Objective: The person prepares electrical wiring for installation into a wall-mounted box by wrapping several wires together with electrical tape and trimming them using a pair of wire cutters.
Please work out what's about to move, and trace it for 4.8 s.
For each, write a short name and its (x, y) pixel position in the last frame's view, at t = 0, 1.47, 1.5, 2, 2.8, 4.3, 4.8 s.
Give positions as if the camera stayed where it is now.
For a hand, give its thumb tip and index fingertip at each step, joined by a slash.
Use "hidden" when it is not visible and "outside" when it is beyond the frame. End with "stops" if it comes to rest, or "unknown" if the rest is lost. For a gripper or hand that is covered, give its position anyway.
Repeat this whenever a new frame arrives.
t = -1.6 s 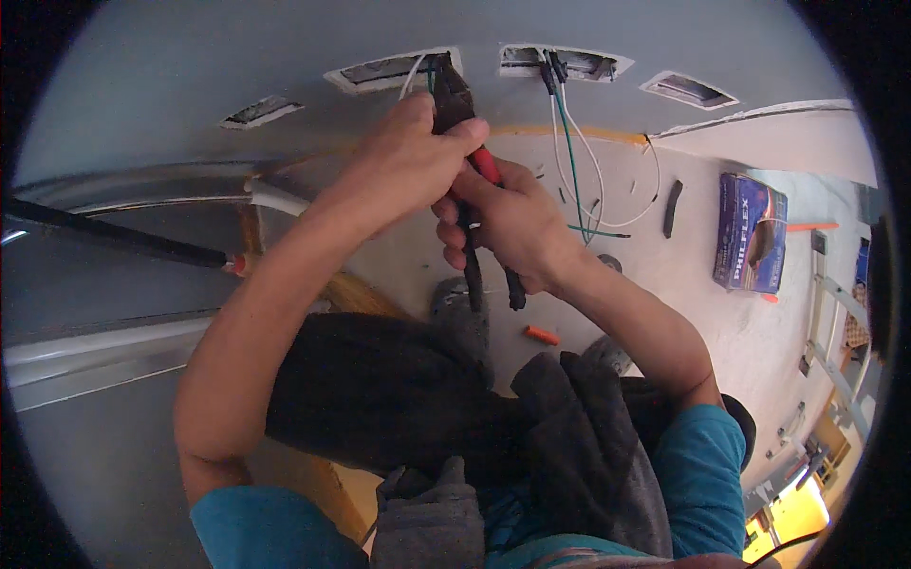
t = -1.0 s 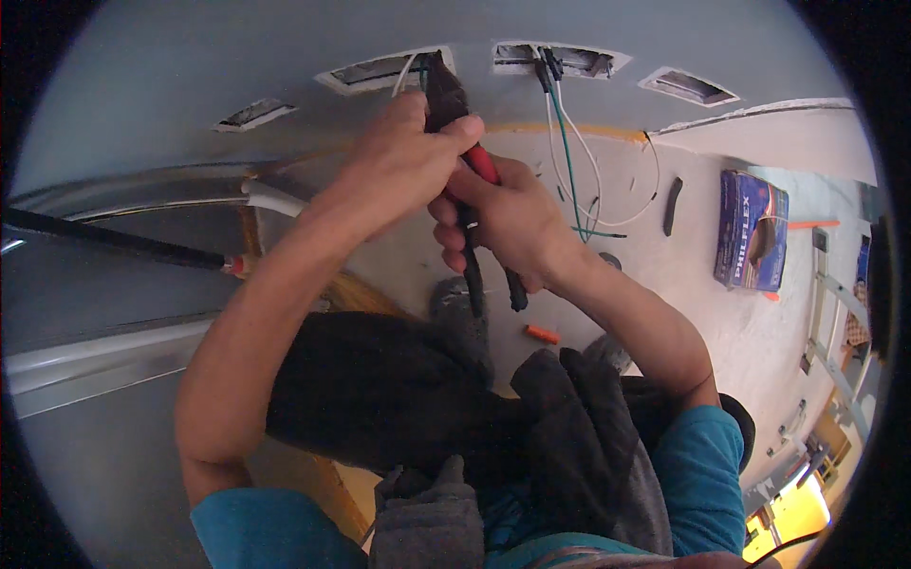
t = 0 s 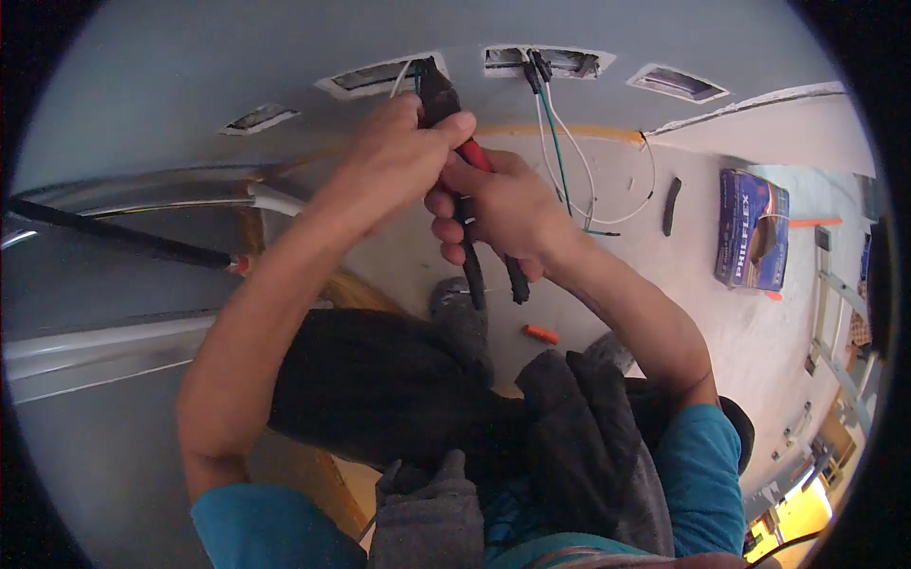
red and black wire cutters: (464, 165) (390, 176) (389, 176) (390, 173) (577, 317) (651, 270) (651, 270)
bundle of white and green wires: (406, 81) (406, 81) (406, 81) (406, 81) (406, 81) (398, 185) (415, 188)
left hand: (468, 120)/(451, 142) (402, 123)/(391, 158) (400, 124)/(391, 158) (400, 120)/(390, 158) (545, 177)/(492, 161) (431, 220)/(426, 204) (411, 200)/(420, 181)
right hand: (435, 160)/(437, 191) (367, 164)/(366, 205) (366, 164)/(366, 205) (364, 164)/(372, 200) (579, 335)/(588, 319) (594, 291)/(586, 263) (504, 254)/(499, 228)

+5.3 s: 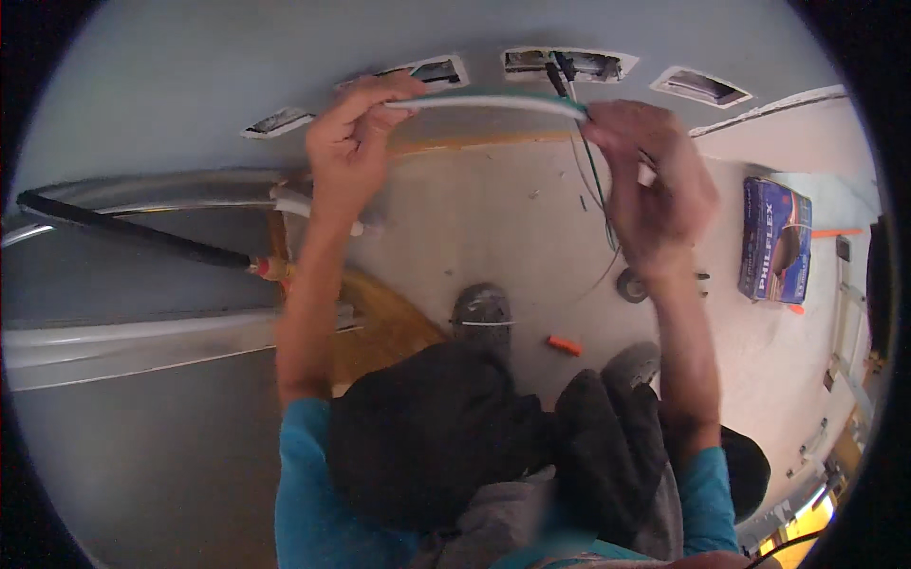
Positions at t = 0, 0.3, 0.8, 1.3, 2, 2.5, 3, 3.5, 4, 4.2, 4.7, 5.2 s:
bundle of white and green wires: (455, 100) (444, 73) (423, 106) (392, 116) (387, 90) (394, 85) (394, 80) (389, 80) (403, 81) (403, 76) (415, 81) (414, 87)
left hand: (412, 112)/(425, 101) (420, 119)/(427, 97) (421, 130)/(432, 101) (426, 118)/(433, 88) (407, 98)/(423, 84) (411, 97)/(422, 83) (429, 100)/(434, 81) (411, 73)/(432, 80) (404, 76)/(420, 73) (411, 79)/(426, 76) (404, 74)/(412, 80) (399, 76)/(403, 75)
right hand: (602, 119)/(598, 109) (495, 102)/(498, 104) (466, 112)/(456, 99) (480, 117)/(457, 103) (422, 133)/(425, 94) (438, 119)/(419, 88) (440, 155)/(412, 98) (434, 151)/(415, 87) (440, 140)/(399, 101) (441, 150)/(415, 101) (453, 142)/(407, 105) (440, 124)/(397, 90)

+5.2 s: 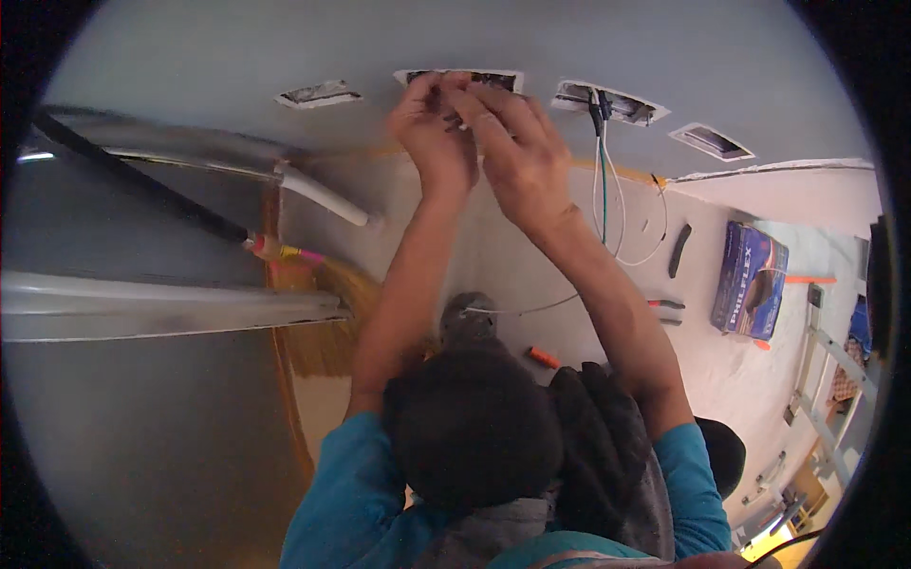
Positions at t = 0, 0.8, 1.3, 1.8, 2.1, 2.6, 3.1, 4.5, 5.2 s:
bundle of white and green wires: (463, 91) (464, 80) (462, 110) (452, 97) (449, 98) (478, 89) (466, 92) (472, 90) (475, 90)
roll of black electrical tape: (613, 302) (613, 302) (613, 302) hidden hidden hidden hidden (613, 303) (648, 361)
left hand: (451, 77)/(455, 77) (470, 84)/(470, 82) (467, 95)/(467, 82) (472, 114)/(457, 87) (466, 106)/(453, 89) (486, 134)/(461, 96) (460, 151)/(451, 136) (492, 138)/(518, 135) (513, 139)/(520, 139)
right hand: (485, 131)/(458, 91) (504, 112)/(488, 97) (490, 124)/(473, 100) (478, 116)/(470, 96) (475, 114)/(468, 93) (511, 138)/(499, 111) (510, 189)/(491, 159) (612, 329)/(607, 306) (663, 375)/(655, 357)

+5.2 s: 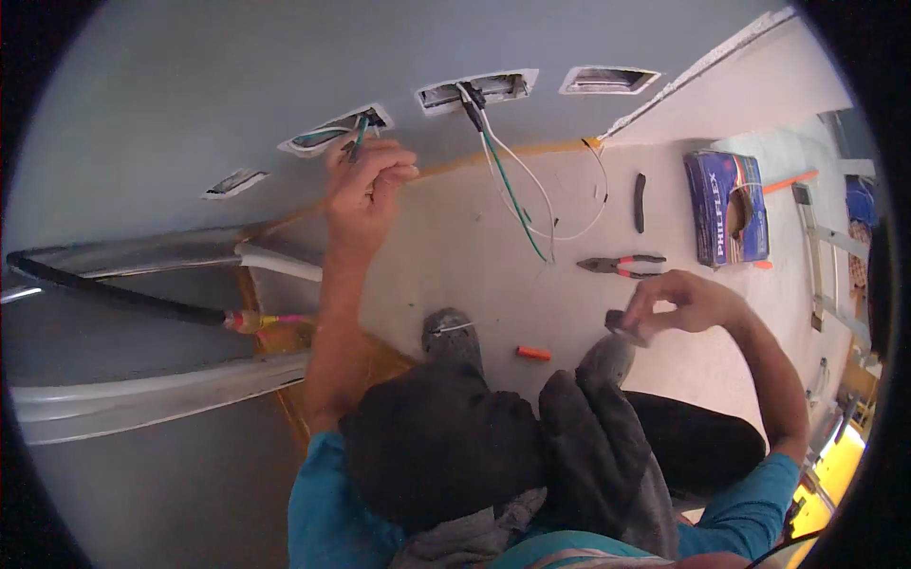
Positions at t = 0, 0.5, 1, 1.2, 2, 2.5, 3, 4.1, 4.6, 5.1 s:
roll of black electrical tape: (625, 327) (457, 178) (436, 172) (433, 169) (464, 192) (457, 198) (457, 190) (449, 187) (448, 181) (455, 155)
right hand: (645, 337)/(630, 322) (471, 217)/(472, 139) (448, 204)/(449, 145) (441, 206)/(440, 145) (446, 184)/(447, 181) (437, 184)/(441, 185) (437, 173)/(443, 174) (430, 185)/(439, 176) (429, 190)/(437, 176) (445, 181)/(442, 156)

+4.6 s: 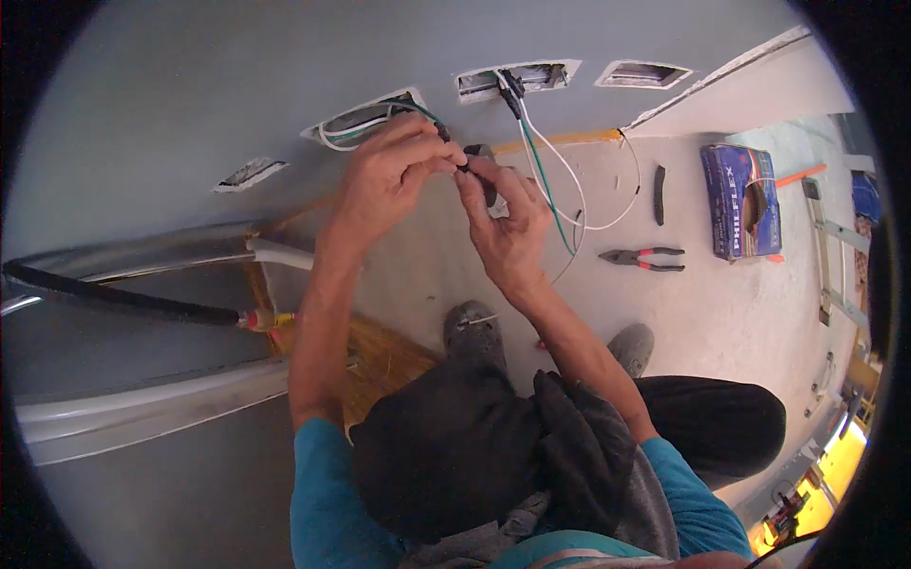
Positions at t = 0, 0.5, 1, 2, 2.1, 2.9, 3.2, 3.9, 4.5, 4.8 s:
roll of black electrical tape: (481, 171) (487, 144) (491, 127) (470, 171) (475, 174) (492, 189) (509, 186) (497, 187) (542, 226) (543, 239)
left hand: (436, 165)/(455, 152) (442, 159)/(451, 150) (447, 164)/(458, 127) (454, 171)/(462, 153) (447, 170)/(452, 157) (459, 167)/(450, 155) (471, 151)/(456, 141) (496, 161)/(475, 154) (447, 128)/(428, 118) (439, 132)/(419, 102)
right hand: (463, 181)/(471, 166) (478, 171)/(477, 145) (481, 170)/(487, 143) (454, 199)/(483, 152) (449, 193)/(476, 151) (464, 175)/(462, 169) (476, 160)/(471, 158) (495, 164)/(490, 173) (516, 226)/(517, 207) (516, 244)/(520, 213)

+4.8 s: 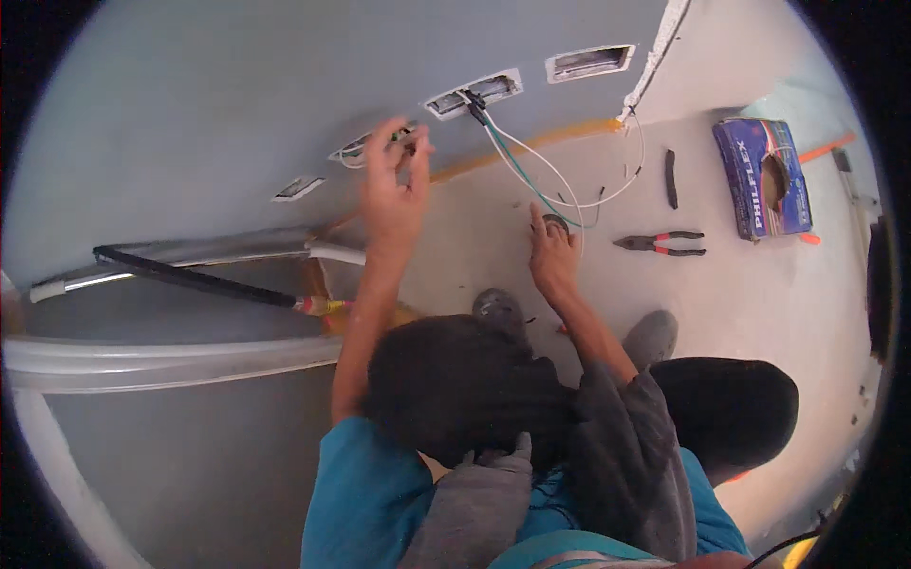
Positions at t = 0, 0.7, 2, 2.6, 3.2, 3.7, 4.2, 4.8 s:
left hand: (422, 147)/(404, 127) (415, 182)/(407, 176) (360, 171)/(348, 161) (362, 171)/(350, 162) (365, 155)/(334, 179) (364, 170)/(364, 146) stops
right hand: (535, 237)/(536, 208) (484, 214)/(484, 204) (409, 169)/(375, 144) (397, 169)/(385, 143) (388, 168)/(383, 151) (394, 167)/(382, 145) (400, 133)/(396, 139) (382, 144)/(398, 152)

